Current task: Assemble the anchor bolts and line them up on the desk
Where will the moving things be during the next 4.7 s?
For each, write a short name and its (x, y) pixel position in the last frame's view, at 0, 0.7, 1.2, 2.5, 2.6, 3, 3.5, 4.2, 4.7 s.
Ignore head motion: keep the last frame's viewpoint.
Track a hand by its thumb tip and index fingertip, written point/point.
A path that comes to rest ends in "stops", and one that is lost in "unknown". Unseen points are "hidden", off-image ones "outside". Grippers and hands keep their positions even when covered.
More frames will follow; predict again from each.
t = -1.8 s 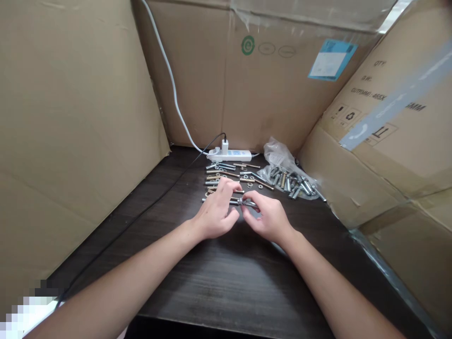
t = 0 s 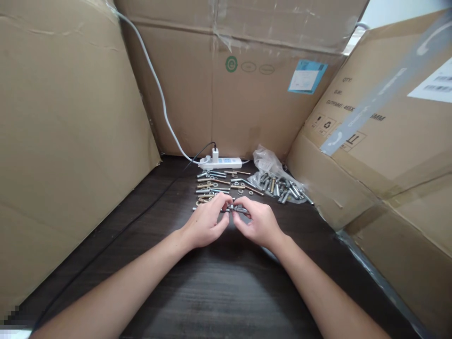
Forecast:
left hand: (227, 215)/(231, 209) (230, 209)/(226, 218) (226, 209)/(230, 205) (230, 212)/(232, 211) (230, 210)/(229, 217) (228, 214)/(228, 209) (228, 216)/(233, 212) (229, 214)/(229, 212) (229, 209)/(224, 225)

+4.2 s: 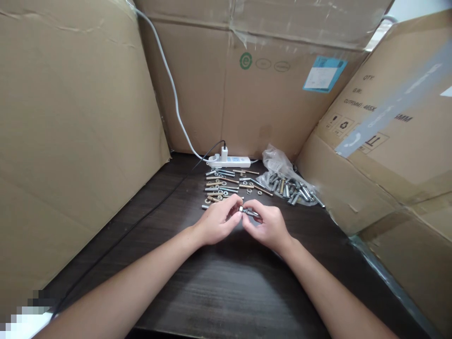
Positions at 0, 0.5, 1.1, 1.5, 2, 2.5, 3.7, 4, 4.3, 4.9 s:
left hand: (240, 213)/(240, 211) (240, 208)/(234, 223) (241, 211)/(233, 222) (240, 208)/(237, 217) (241, 210)/(235, 219) (239, 208)/(230, 220) (244, 207)/(246, 217) (244, 208)/(241, 218) (244, 207)/(239, 217) (237, 201)/(234, 215)

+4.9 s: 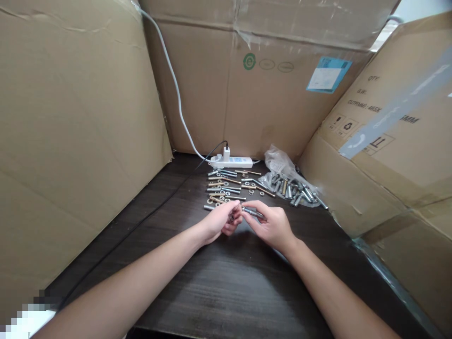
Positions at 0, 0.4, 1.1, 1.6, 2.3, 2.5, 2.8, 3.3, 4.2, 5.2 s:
silver anchor bolt: (251, 212) (245, 216) (251, 217) (248, 214) (244, 210) (244, 212) (244, 208) (249, 212) (258, 193) hidden
metal expansion sleeve: hidden hidden hidden hidden hidden hidden (251, 209) (271, 188) hidden hidden
left hand: (240, 202)/(237, 216) (243, 205)/(238, 213) (243, 209)/(239, 220) (248, 211)/(240, 221) (249, 216)/(246, 219) (251, 220)/(249, 220) (244, 205)/(235, 216) (248, 215)/(250, 215) (250, 193)/(249, 193) (260, 201)/(267, 197)
right hand: (245, 216)/(242, 207) (241, 219)/(238, 212) (245, 214)/(243, 215) (248, 209)/(252, 221) (249, 210)/(249, 218) (249, 209)/(248, 215) (252, 206)/(259, 220) (279, 191)/(276, 193) (271, 199)/(266, 196) (274, 194)/(269, 192)

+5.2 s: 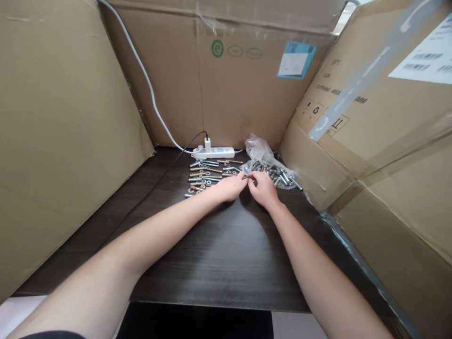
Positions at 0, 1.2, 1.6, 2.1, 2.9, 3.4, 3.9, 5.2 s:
anchor bolt with sleeve and nut: hidden hidden (270, 177) (238, 186) (221, 199) (221, 200) (221, 202) (221, 205)
left hand: (239, 188)/(246, 184) (203, 207)/(194, 211) (203, 209)/(195, 213) (212, 200)/(215, 191) (213, 202)/(219, 199) (212, 200)/(216, 198) (213, 201)/(215, 202) (216, 200)/(210, 209)
right hand: (251, 181)/(246, 180) (267, 180)/(264, 177) (268, 179)/(268, 172) (237, 189)/(233, 181) (221, 204)/(215, 199) (219, 203)/(215, 201) (217, 204)/(217, 205) (217, 209)/(218, 212)

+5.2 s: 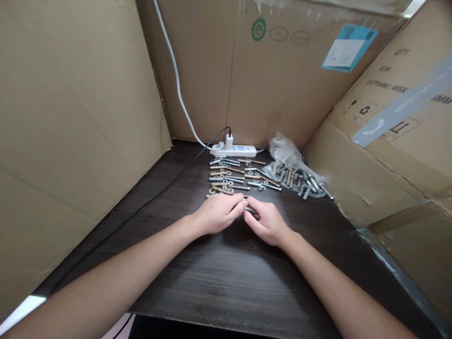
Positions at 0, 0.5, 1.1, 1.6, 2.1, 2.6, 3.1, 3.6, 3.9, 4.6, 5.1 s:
left hand: (246, 204)/(237, 213) (245, 206)/(238, 215) (245, 207)/(241, 213) (243, 210)/(247, 208) (245, 205)/(239, 214) (247, 209)/(241, 215) (245, 209)/(239, 217) (244, 211)/(242, 217) (244, 203)/(240, 213) (244, 209)/(247, 208) (245, 204)/(240, 214)

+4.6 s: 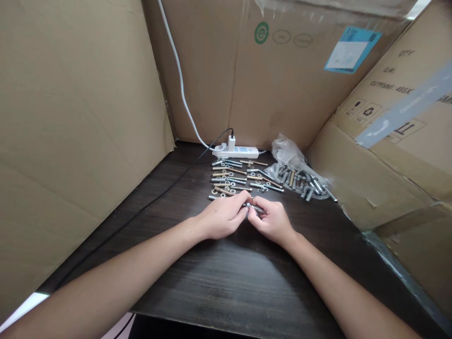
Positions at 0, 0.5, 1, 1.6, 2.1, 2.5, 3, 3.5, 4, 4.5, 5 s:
left hand: (247, 210)/(250, 209) (248, 205)/(243, 215) (246, 209)/(249, 207) (250, 212)/(251, 207) (248, 207)/(241, 219) (248, 214)/(250, 210) (249, 206)/(232, 223) (248, 214)/(247, 212) (250, 209)/(247, 210) (251, 216)/(244, 219) (251, 209)/(249, 208)

